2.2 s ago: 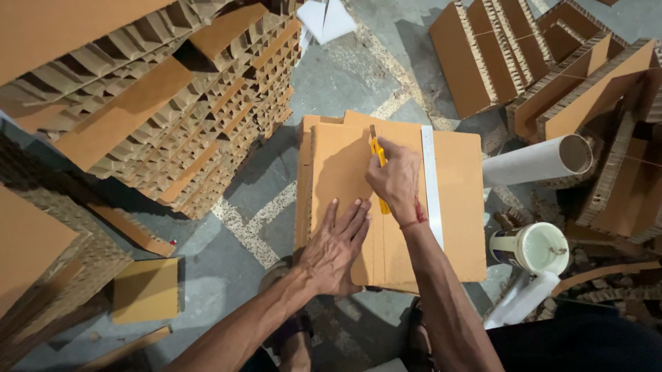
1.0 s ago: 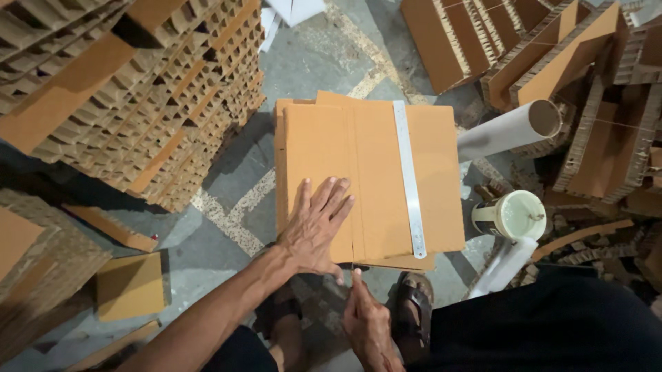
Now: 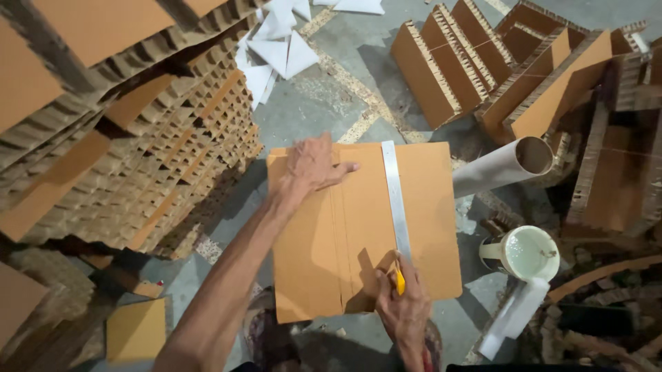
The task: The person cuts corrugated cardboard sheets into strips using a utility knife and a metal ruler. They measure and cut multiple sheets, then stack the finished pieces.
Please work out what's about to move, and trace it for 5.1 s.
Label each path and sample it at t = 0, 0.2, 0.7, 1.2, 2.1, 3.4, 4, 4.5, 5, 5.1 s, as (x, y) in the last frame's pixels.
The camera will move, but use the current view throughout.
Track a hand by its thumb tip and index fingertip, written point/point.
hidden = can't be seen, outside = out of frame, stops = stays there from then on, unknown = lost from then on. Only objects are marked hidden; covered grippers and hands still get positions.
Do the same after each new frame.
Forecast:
honeycomb cardboard sheet: (365, 229) (362, 230) (355, 242) (350, 245) (337, 252) (332, 289) (322, 341) (276, 264) (289, 255) (293, 255)
yellow utility knife: (399, 279) (398, 280) (392, 264) (392, 267) (413, 257) hidden (412, 232) stops
metal ruler: (396, 202) (396, 199) (380, 202) (378, 199) (393, 196) hidden (421, 227) stops
narrow honeycomb cardboard strip: hidden hidden hidden hidden hidden hidden hidden (355, 299) (378, 306) (383, 299)
left hand: (358, 167)/(325, 142) (352, 165)/(327, 159) (310, 189)/(294, 177) (309, 189)/(282, 176) (307, 192)/(291, 181) (269, 305)/(256, 274) outside/(287, 312) outside/(314, 351) (360, 364)/(339, 336) (364, 366)/(354, 348)
right hand: (381, 272)/(398, 252) (385, 270)/(397, 250) (380, 254)/(386, 242) (380, 254)/(386, 241) (391, 247)/(402, 246) (449, 246)/(432, 254) (463, 307)/(436, 274) (358, 318)/(354, 280) (381, 312)/(374, 275) (392, 294)/(382, 270)

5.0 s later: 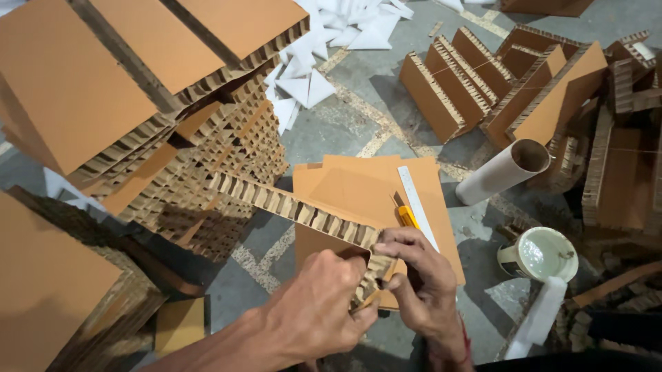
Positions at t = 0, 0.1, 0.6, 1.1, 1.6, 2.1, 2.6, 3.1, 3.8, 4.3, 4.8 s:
honeycomb cardboard sheet: (316, 232) (319, 234) (341, 235) (346, 237) (342, 239) (343, 246) (321, 255) (307, 270) (310, 252) (383, 267) (366, 255)
narrow honeycomb cardboard strip: (387, 267) (391, 262) (427, 230) (425, 238) (425, 202) (426, 189) (413, 194) (448, 243) hidden hidden hidden
left hand: (372, 310)/(355, 290) (376, 314)/(368, 302) (394, 313)/(384, 300) (391, 311)/(376, 296) (392, 308)/(376, 292) (388, 318)/(378, 302) (359, 317)/(354, 310) (341, 333)/(335, 316) (326, 313)/(325, 263) (265, 345)/(287, 325) (295, 196)/(282, 175)
right hand: (389, 271)/(383, 243) (398, 258)/(390, 239) (416, 228)/(412, 227) (403, 238)/(401, 239) (397, 232)/(394, 231) (395, 227)/(388, 234) (386, 232)/(382, 231) (387, 244)/(385, 243) (631, 259)/(617, 259) (421, 251)/(399, 232) (410, 261)/(411, 257)

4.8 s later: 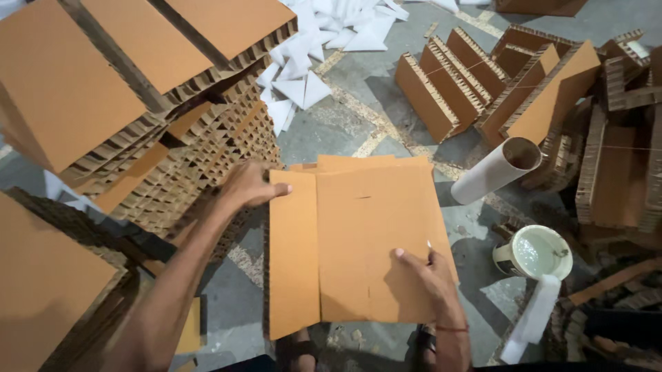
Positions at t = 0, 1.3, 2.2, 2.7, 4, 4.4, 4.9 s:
honeycomb cardboard sheet: (357, 248) (352, 231) (340, 232) (332, 234) (333, 233) (341, 233) (344, 235)
yellow utility knife: (422, 222) (422, 222) (422, 222) (415, 231) (518, 299) (419, 326) (464, 287)
metal ruler: (434, 215) (434, 215) (434, 215) (434, 215) (456, 254) (418, 255) (497, 206)
left hand: (285, 191)/(273, 170) (305, 212)/(289, 195) (332, 252)/(344, 207) (346, 276)/(345, 219) (356, 267)/(341, 215) (337, 201)/(319, 161) (307, 193)/(294, 167)
right hand: (400, 253)/(402, 249) (386, 245)/(392, 239) (384, 244)/(386, 240) (418, 235)/(425, 213) (499, 316)/(509, 317) (407, 323)/(406, 312) (446, 287)/(436, 277)

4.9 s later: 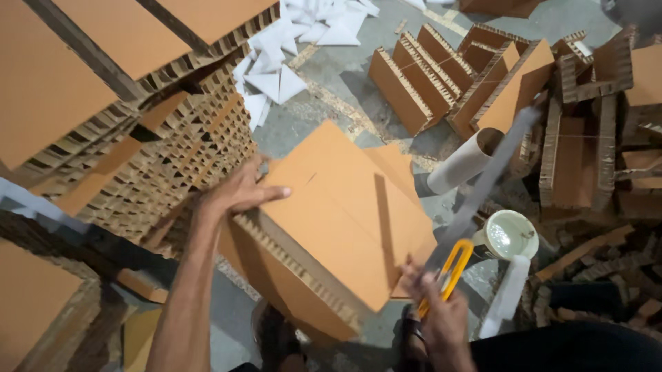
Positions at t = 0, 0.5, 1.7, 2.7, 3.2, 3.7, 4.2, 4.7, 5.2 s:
honeycomb cardboard sheet: (326, 232) (360, 239) (360, 232) stops
yellow utility knife: (448, 274) (511, 276) (415, 300) (407, 295) stops
metal ruler: (481, 191) (571, 191) (357, 242) (343, 233) (347, 233) (345, 231) stops
left hand: (287, 190)/(271, 166) (299, 256)/(295, 248) (331, 235)/(324, 202) (344, 244)/(326, 197) (345, 246)/(312, 190) (346, 246)/(309, 188) (346, 247)/(313, 191) (345, 247)/(315, 191) (345, 247)/(329, 201)
right hand: (426, 277)/(416, 269) (470, 268)/(466, 264) (389, 315)/(392, 313) (380, 309)/(381, 310) stops

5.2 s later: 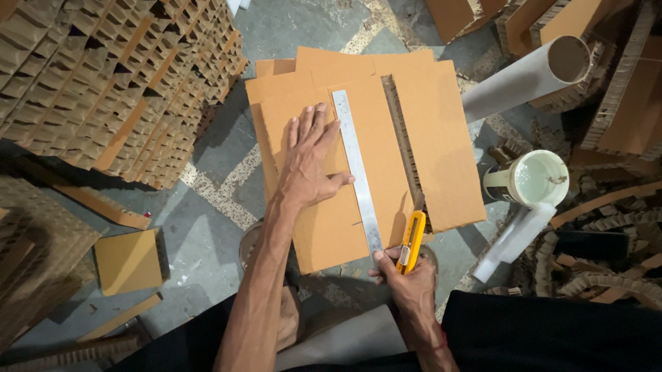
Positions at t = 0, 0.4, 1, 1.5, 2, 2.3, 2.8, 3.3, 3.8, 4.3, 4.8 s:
left hand: (351, 183)/(336, 122) (352, 180)/(339, 122) (358, 178)/(339, 120) (359, 178)/(341, 121) (358, 177)/(341, 122) (356, 173)/(341, 120) (362, 175)/(331, 115) (363, 180)/(321, 106) (362, 181)/(343, 126) (362, 182)/(335, 121) (362, 182)/(336, 123)
right hand: (380, 253)/(381, 254) (380, 253)/(380, 256) (381, 253)/(381, 255) (381, 253)/(382, 256) (380, 253)/(381, 256) (379, 250)/(383, 253) (380, 243)/(383, 251) (377, 244)/(382, 248) (377, 243)/(381, 239) stops

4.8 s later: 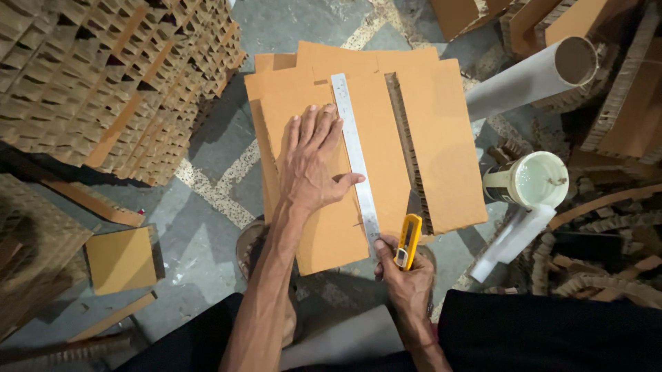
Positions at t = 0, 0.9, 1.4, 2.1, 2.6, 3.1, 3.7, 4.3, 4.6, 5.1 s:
left hand: (362, 181)/(337, 120) (361, 180)/(336, 121) (361, 180)/(336, 121) (362, 179)/(337, 120) (363, 180)/(337, 120) (363, 180)/(337, 120) (362, 180)/(336, 120) (361, 181)/(336, 120) (362, 180)/(335, 120) (361, 180)/(325, 107)

